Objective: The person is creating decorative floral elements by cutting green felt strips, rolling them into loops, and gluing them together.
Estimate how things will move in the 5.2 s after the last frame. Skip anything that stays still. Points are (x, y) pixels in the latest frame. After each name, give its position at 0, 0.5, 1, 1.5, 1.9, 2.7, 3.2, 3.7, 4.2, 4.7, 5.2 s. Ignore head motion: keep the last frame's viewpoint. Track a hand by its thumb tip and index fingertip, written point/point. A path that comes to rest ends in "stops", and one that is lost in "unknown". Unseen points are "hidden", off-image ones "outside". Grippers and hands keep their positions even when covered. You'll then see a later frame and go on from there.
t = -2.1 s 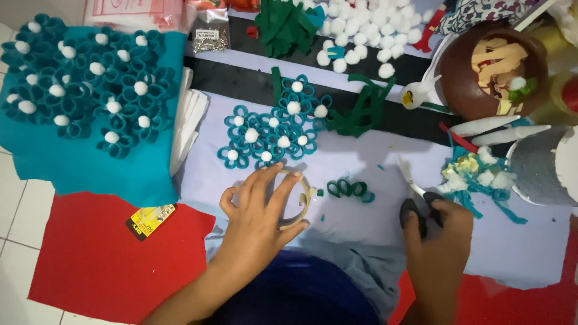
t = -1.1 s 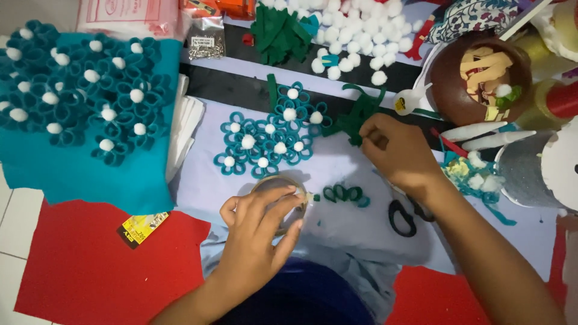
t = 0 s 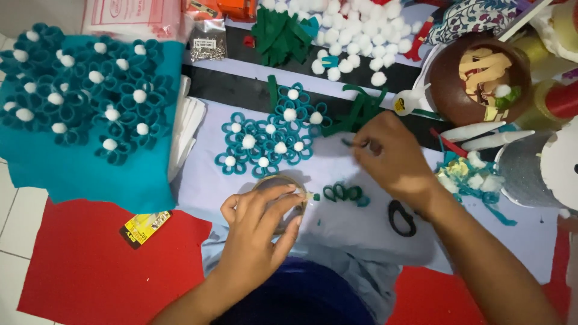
green felt strip: (354, 144) (369, 126) (351, 243) (351, 247) (351, 249) (351, 241) (354, 258) (357, 254) (354, 257) (350, 251) (343, 245)
small piece of yellow tape: (300, 191) (302, 193) (332, 212) (333, 218) (337, 219) (341, 215) (356, 227) (356, 218) (371, 234) (370, 242) (368, 250)
left hand: (299, 222)/(300, 197) (302, 225)/(301, 199) (336, 245)/(331, 205) (337, 251)/(336, 215) (340, 254)/(338, 217) (345, 240)/(343, 212) (349, 255)/(354, 224) (348, 253)/(355, 210) (347, 259)/(362, 231) (345, 246)/(345, 203) (343, 252)/(347, 240)
right hand: (358, 155)/(357, 147) (371, 137)/(373, 138) (355, 267)/(355, 249) (352, 263)/(349, 251) (350, 264)/(354, 255) (358, 256)/(362, 230) (353, 245)/(366, 227) (365, 252)/(381, 231) (368, 244)/(376, 238) (357, 266)/(390, 220) (362, 260)/(384, 229)

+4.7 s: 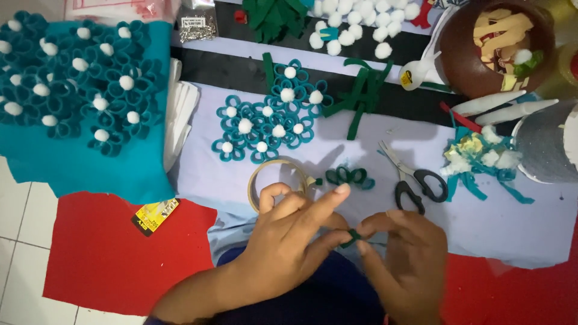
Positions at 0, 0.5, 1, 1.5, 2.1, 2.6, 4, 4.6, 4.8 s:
green felt strip: (351, 237) (343, 231) (346, 234) (346, 235) (347, 235) (346, 237) (365, 234) (354, 240) (349, 242)
small piece of yellow tape: (373, 227) (372, 235) (371, 242) hidden hidden (365, 238) hidden hidden hidden
left hand: (346, 233)/(343, 187) (343, 240)/(347, 226) (347, 247)/(352, 230) (346, 246)/(351, 232) (349, 246)/(354, 233) (348, 245)/(352, 232) (338, 270)/(352, 219) (330, 240)/(341, 210) (332, 237)/(346, 217)
right hand: (360, 252)/(395, 204) (365, 246)/(388, 213) (370, 258)/(371, 246) (363, 254)/(369, 241) (361, 250)/(369, 238) (357, 249)/(373, 244) (374, 248)/(380, 242) (366, 255)/(370, 249) (358, 254)/(363, 252)

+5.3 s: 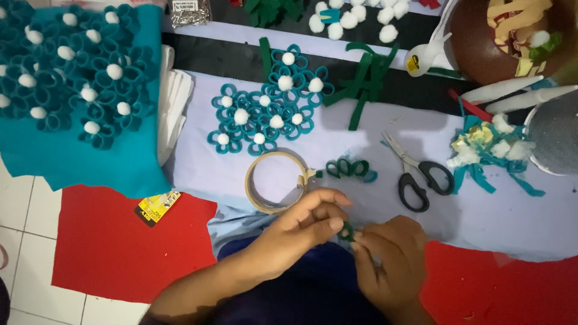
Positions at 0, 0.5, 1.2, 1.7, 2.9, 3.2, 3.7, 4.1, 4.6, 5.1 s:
green felt strip: (346, 231) (357, 200) (346, 182) stops
green felt loop: (344, 167) (344, 167) (344, 167) (344, 167) (352, 155) (355, 148) (349, 144) (346, 146) stops
green felt loop: (359, 168) (359, 168) (359, 168) (359, 168) (366, 164) (366, 163) (362, 148) (359, 147) (358, 148) (370, 163)
left hand: (335, 226)/(348, 204) (315, 236)/(322, 198) (305, 220)/(312, 209) (311, 205)/(320, 184) (331, 162)/(344, 146) (328, 153)/(350, 146) (323, 156)/(343, 139) (335, 162)/(342, 139) (334, 165)/(339, 147) (325, 201)/(344, 180)
right hand: (354, 243)/(359, 238) (365, 216)/(371, 206) (352, 200)/(361, 189) (385, 197)/(389, 183) (367, 181)/(366, 170) (359, 171)/(363, 170) (360, 153)/(362, 152) (358, 153)/(357, 153) (359, 155)/(356, 152) (387, 177)/(385, 162)

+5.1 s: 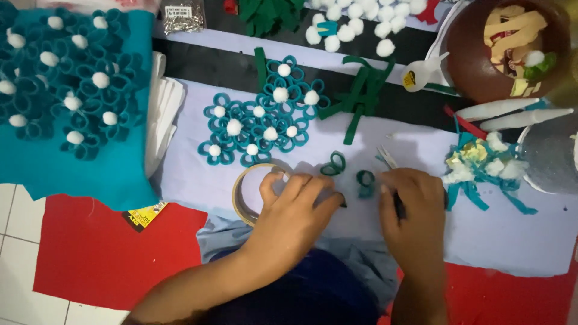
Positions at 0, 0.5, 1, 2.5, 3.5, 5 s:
green felt strip: (341, 201) (340, 190) (337, 190) (335, 183) stops
green felt loop: (365, 178) (361, 191) (364, 190) (351, 167) (357, 165) (357, 165)
left hand: (318, 218)/(338, 197) (326, 206)/(335, 189) (322, 204)/(333, 185) (327, 191)/(328, 173) (335, 197)/(337, 161) (281, 209)/(278, 183)
right hand: (382, 194)/(381, 177) (375, 205)/(369, 183) (372, 208)/(369, 192) (355, 183)/(352, 168) (363, 223)/(361, 203) (380, 136)/(376, 128)

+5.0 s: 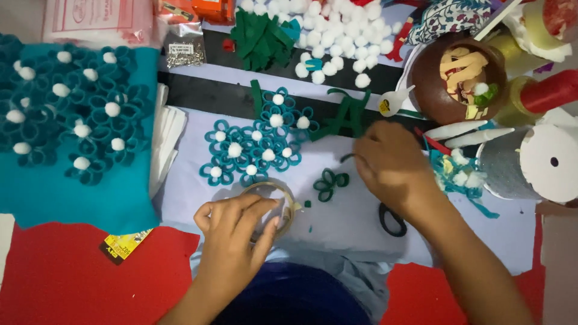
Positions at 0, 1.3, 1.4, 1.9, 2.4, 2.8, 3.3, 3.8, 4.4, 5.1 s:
roll of yellow tape: (266, 210) (287, 244) (299, 254) (294, 249) (309, 254) (317, 256) (322, 258) (322, 257) (322, 258) (290, 224)
black-handled scissors: (392, 214) (393, 198) (392, 201) (388, 212) (387, 262) (369, 272) (374, 272) (373, 270) (378, 270) (366, 257)
green felt strip: (348, 157) (393, 191) stops
small piece of yellow tape: hidden hidden hidden hidden hidden hidden hidden hidden (340, 237) (344, 226)
left hand: (278, 224)/(275, 200) (281, 268)/(279, 260) (286, 266)/(287, 261) (295, 268)/(298, 221) (316, 291)/(316, 231) (322, 293)/(324, 232) (325, 291)/(329, 231) (327, 288)/(331, 231) (326, 288)/(330, 230) (304, 250)/(300, 212)
right hand: (359, 157)/(355, 151) (385, 224)/(407, 201) (384, 225)/(404, 205) (385, 237)/(393, 211) (405, 286)/(350, 271) (361, 314)/(357, 263) (366, 322)/(363, 267) (371, 306)/(353, 273) (368, 301)/(351, 275) (350, 290)/(356, 246)

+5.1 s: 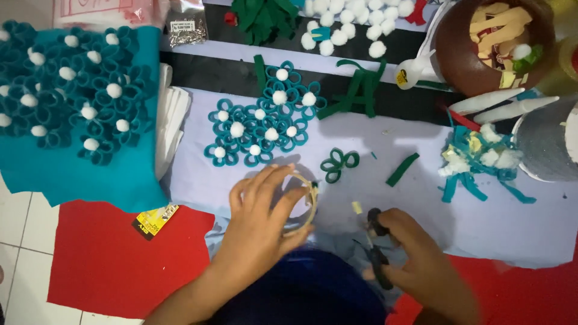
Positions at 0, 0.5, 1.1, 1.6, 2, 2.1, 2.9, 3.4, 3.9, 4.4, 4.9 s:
black-handled scissors: (372, 240) (368, 240) (368, 245) (465, 202) (440, 200) (444, 216) stops
green felt strip: (403, 169) (403, 169) (403, 169) (403, 169) (403, 169) (403, 169) (418, 96) (378, 74) (370, 98) (372, 97) (374, 105)
small piece of yellow tape: (357, 208) (310, 193) (323, 195) (335, 197) (329, 189) (331, 191) (356, 90) (379, 53) (368, 52) (383, 51) (387, 51)
left hand: (310, 231)/(305, 191) (308, 224)/(306, 202) (331, 240)/(328, 235) (318, 231)/(328, 199) (315, 232)/(322, 189) (316, 234)/(324, 191) (340, 147)/(350, 89) (366, 81)/(368, 51) (352, 102)/(361, 51) (361, 105)/(370, 49) (369, 109)/(377, 49)
right hand: (360, 274)/(370, 229) (378, 273)/(386, 226) (378, 281)/(384, 231) (445, 233)/(477, 213) (433, 232)/(463, 213) (435, 216)/(451, 202) (426, 108)/(428, 89) (380, 95)/(374, 82) (374, 105)/(378, 96) (379, 93)/(375, 96) (378, 103)/(384, 96)

